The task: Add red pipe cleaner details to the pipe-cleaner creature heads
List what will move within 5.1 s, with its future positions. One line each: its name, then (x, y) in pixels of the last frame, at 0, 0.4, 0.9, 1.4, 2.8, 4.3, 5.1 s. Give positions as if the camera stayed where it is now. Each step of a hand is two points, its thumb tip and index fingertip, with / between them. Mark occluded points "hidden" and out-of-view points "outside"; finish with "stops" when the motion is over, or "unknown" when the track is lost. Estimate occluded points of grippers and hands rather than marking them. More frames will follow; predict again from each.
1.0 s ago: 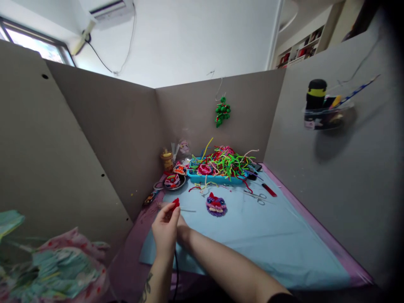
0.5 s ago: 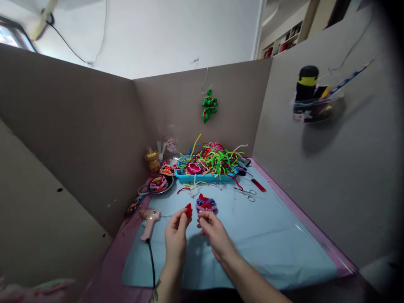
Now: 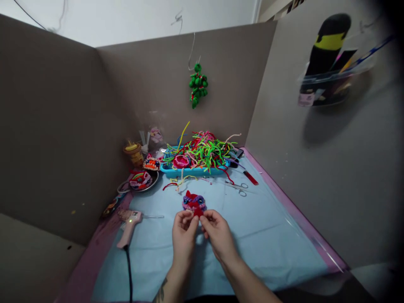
small red pipe-cleaner ear piece: (198, 213) (203, 210) (202, 212) (199, 218) (197, 222) (199, 225) (204, 223)
left hand: (196, 216)/(190, 215) (203, 214)/(196, 214) (203, 216)/(201, 213) (201, 221)/(201, 220) (201, 223)/(201, 220) (200, 224)/(198, 214) (165, 217)/(167, 219)
right hand: (200, 216)/(201, 218) (205, 212)/(205, 217) (208, 213)/(205, 215) (207, 224)/(203, 220) (212, 235)/(202, 224) (212, 237)/(204, 228) (211, 225)/(211, 227)

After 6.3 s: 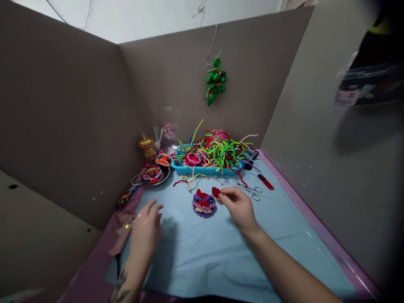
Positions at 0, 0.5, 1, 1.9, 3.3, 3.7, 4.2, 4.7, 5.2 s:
left hand: (157, 213)/(161, 209) (205, 186)/(206, 190) (204, 190)/(206, 189) (206, 191)/(209, 193) stops
right hand: (219, 194)/(221, 193) (222, 186)/(225, 187) (218, 196)/(214, 195) (218, 197)/(213, 195) stops

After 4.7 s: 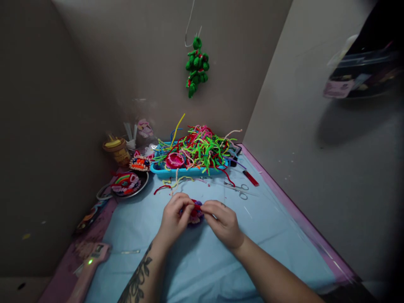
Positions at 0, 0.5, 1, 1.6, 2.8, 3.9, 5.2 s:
small red pipe-cleaner ear piece: (197, 207) (197, 208) (197, 207) (197, 203) hidden (199, 201) (204, 195)
left hand: (191, 205)/(194, 208) (191, 204)/(195, 207) (192, 204)/(194, 207) (191, 205)/(194, 200) (201, 218)/(206, 207) (196, 204)/(198, 207) (186, 203)/(180, 189)
right hand: (206, 213)/(199, 211) (206, 212)/(199, 211) (206, 212)/(199, 211) (205, 206)/(202, 206) (206, 207)/(202, 210) (201, 204)/(207, 203) (206, 189)/(206, 194)

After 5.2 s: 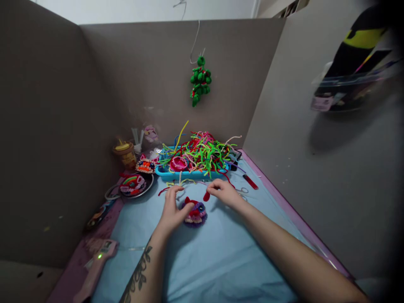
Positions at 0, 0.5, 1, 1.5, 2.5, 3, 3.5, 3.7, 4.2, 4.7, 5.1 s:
small red pipe-cleaner ear piece: (206, 196) (199, 198) (199, 199) (199, 200) (203, 201) (203, 201) (201, 201) (202, 200) (202, 200) (203, 201) (200, 200)
left hand: (190, 203)/(184, 190) (197, 224)/(192, 188) (198, 222)/(191, 188) (198, 222)/(189, 187) (201, 220)/(188, 189) (201, 221)/(188, 189) (201, 221)/(188, 189) (201, 221)/(189, 189) (199, 216)/(188, 188) (184, 197)/(186, 193) (185, 196)/(186, 192)
right hand: (209, 190)/(208, 195) (199, 193)/(200, 194) (197, 195)/(199, 196) (195, 197)/(197, 198) (203, 196)/(203, 200) (203, 197)/(203, 201) (201, 199)/(201, 201) (201, 194)/(200, 197) (207, 191)/(205, 191) (207, 223)/(209, 209) (212, 213)/(210, 206)

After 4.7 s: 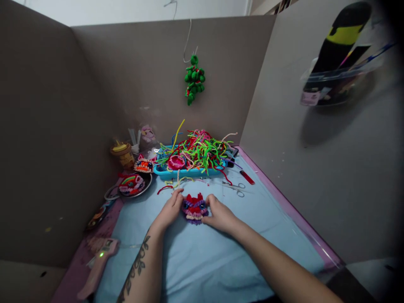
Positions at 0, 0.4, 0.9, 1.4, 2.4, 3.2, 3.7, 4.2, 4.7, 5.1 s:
short red pipe cleaner: (165, 187) (165, 187) (165, 187) (165, 187) (165, 187) (165, 187) (165, 187) (167, 189) (162, 184) (193, 191)
left hand: (182, 194)/(184, 190) (183, 193)/(184, 189) (181, 193)/(183, 190) (186, 195)/(188, 192) (173, 191)/(173, 187) (174, 189)/(176, 187) (146, 189)/(140, 185) (165, 192)/(164, 189) (157, 189)/(158, 188) (185, 197)/(189, 197)
right hand: (205, 218)/(207, 204) (210, 209)/(208, 201) (210, 206)/(208, 205) (207, 205)/(203, 205) (206, 205)/(203, 204) (209, 200)/(207, 201) (210, 199)/(208, 200) (209, 201)/(207, 204) (213, 198)/(211, 201) (202, 195)/(196, 189)

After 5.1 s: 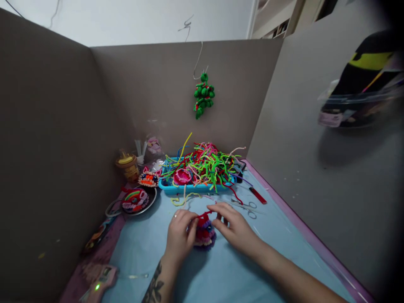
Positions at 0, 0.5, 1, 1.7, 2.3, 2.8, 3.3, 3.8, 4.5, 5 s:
short red pipe cleaner: (204, 214) (189, 207) (183, 202) (178, 198) (178, 199) (181, 206) hidden hidden (180, 207) hidden
long red pipe cleaner: hidden hidden (194, 157) (202, 137) (196, 139) (191, 148) (166, 218) (175, 208) (163, 209) (170, 205)
green pipe cleaner: hidden hidden hidden hidden hidden (188, 217) (188, 217) (191, 215) (197, 197) hidden
left hand: (195, 220)/(198, 220) (182, 210)/(186, 212) (177, 209)/(180, 211) (171, 206)/(175, 206) (174, 206)/(177, 206) (174, 209)/(177, 207) (168, 203)/(170, 197) (168, 201)/(171, 202) (163, 206)/(163, 205) (170, 203)/(169, 199)
right hand: (214, 220)/(207, 212) (194, 208)/(198, 212) (193, 166)/(197, 168) (208, 134)/(209, 137) (202, 139)/(201, 141) (196, 145)/(197, 147) (177, 210)/(179, 210) (181, 192)/(180, 194) (210, 197)/(210, 200) (212, 158)/(213, 153)

